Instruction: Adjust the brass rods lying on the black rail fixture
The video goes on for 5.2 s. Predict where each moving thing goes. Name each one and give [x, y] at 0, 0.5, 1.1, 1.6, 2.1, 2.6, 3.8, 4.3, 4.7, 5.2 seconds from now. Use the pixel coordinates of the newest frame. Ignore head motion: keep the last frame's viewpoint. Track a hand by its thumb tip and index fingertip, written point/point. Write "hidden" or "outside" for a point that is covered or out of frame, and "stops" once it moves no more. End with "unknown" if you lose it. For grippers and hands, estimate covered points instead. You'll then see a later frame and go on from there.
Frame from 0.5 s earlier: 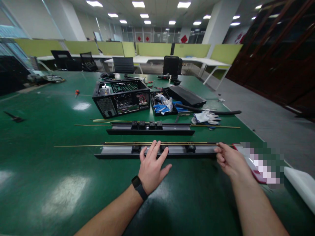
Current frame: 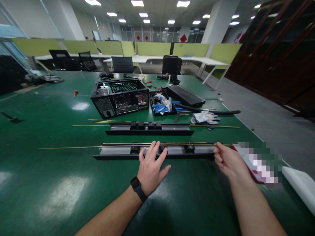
long thin brass rod: [137, 145] [130, 145] [120, 146] [115, 147] [113, 146] hidden [141, 145] [157, 145] [162, 145] [175, 145]

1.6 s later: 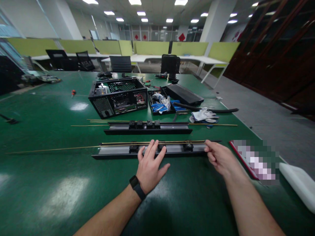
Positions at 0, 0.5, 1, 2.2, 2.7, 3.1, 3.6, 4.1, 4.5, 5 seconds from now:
long thin brass rod: [114, 146] [111, 146] hidden [140, 144] [155, 143] [161, 143] [174, 143] [183, 142] [186, 143] [191, 142]
right hand: [205, 139]/[209, 145] [198, 141]/[200, 146] unknown

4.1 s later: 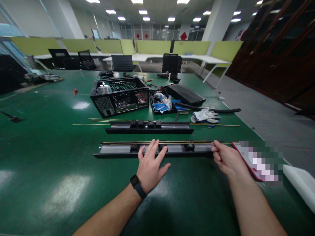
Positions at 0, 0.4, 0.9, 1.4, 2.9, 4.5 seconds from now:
long thin brass rod: [184, 142] [187, 143] [192, 142] [196, 142] [193, 142] [179, 143]
right hand: [213, 140]/[215, 144] [210, 140]/[209, 143] [213, 140]/[214, 143] [218, 140]/[218, 142] [205, 140]/[208, 145] [211, 139]/[211, 142]

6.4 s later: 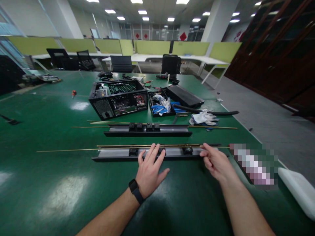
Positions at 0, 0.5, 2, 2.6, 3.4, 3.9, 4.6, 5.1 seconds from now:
long thin brass rod: [135, 148] [129, 148] [104, 151] [101, 151] [109, 149] [118, 149] [138, 147] [150, 147]
right hand: [203, 143]/[203, 147] [208, 143]/[208, 146] [196, 146]/[198, 152] [193, 147]/[195, 151] [200, 145]/[200, 148] [200, 143]/[200, 149] [215, 145]/[214, 148] [217, 142]/[216, 147]

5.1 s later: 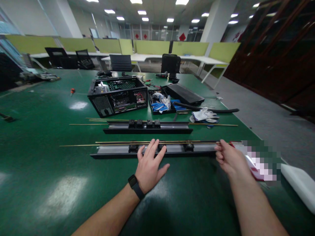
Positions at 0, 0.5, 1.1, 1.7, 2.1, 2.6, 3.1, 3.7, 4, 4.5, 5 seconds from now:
long thin brass rod: [151, 144] [162, 143] [175, 143] [166, 143] [176, 143] [161, 144] [147, 144] [137, 144] [131, 144] [124, 144] [119, 144]
right hand: [219, 138]/[218, 143] [217, 138]/[217, 143] [219, 139]/[218, 142] [205, 140]/[206, 145] [216, 140]/[217, 142] [207, 140]/[207, 143] [204, 140]/[204, 143] [205, 139]/[205, 143] [200, 140]/[201, 144] [200, 140]/[201, 145] [205, 139]/[204, 143]

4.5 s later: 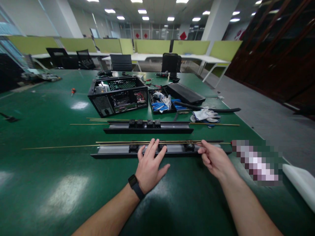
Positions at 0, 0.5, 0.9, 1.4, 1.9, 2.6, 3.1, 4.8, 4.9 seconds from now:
long thin brass rod: [125, 144] [119, 144] [113, 145] [105, 145] [101, 145] [117, 145] [127, 144] [163, 144] [168, 143]
right hand: [201, 140]/[201, 145] [205, 139]/[205, 143] [204, 138]/[204, 143] [201, 139]/[202, 145] [195, 141]/[196, 146] [213, 141]/[215, 144] [217, 140]/[218, 144] [209, 140]/[209, 144] [213, 140]/[214, 144]

